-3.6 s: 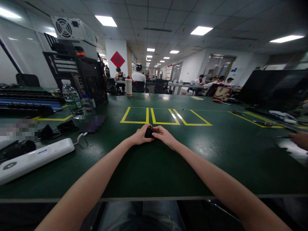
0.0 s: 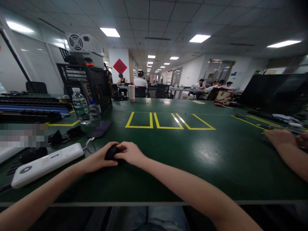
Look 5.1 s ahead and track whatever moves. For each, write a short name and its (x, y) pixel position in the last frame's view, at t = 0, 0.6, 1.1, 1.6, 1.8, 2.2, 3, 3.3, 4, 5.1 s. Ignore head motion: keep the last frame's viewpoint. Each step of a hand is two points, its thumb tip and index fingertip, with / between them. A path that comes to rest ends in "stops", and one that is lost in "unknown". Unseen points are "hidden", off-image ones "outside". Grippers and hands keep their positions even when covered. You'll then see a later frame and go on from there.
black computer mouse: (113, 153) (158, 139) stops
right hand: (115, 158)/(115, 149) (162, 144)/(161, 134) (162, 139)/(160, 135) (162, 140)/(161, 137) (161, 138)/(160, 136) (162, 141)/(161, 136) (161, 137)/(161, 136) (161, 141)/(161, 137) (161, 142)/(161, 137) (161, 146)/(161, 139)

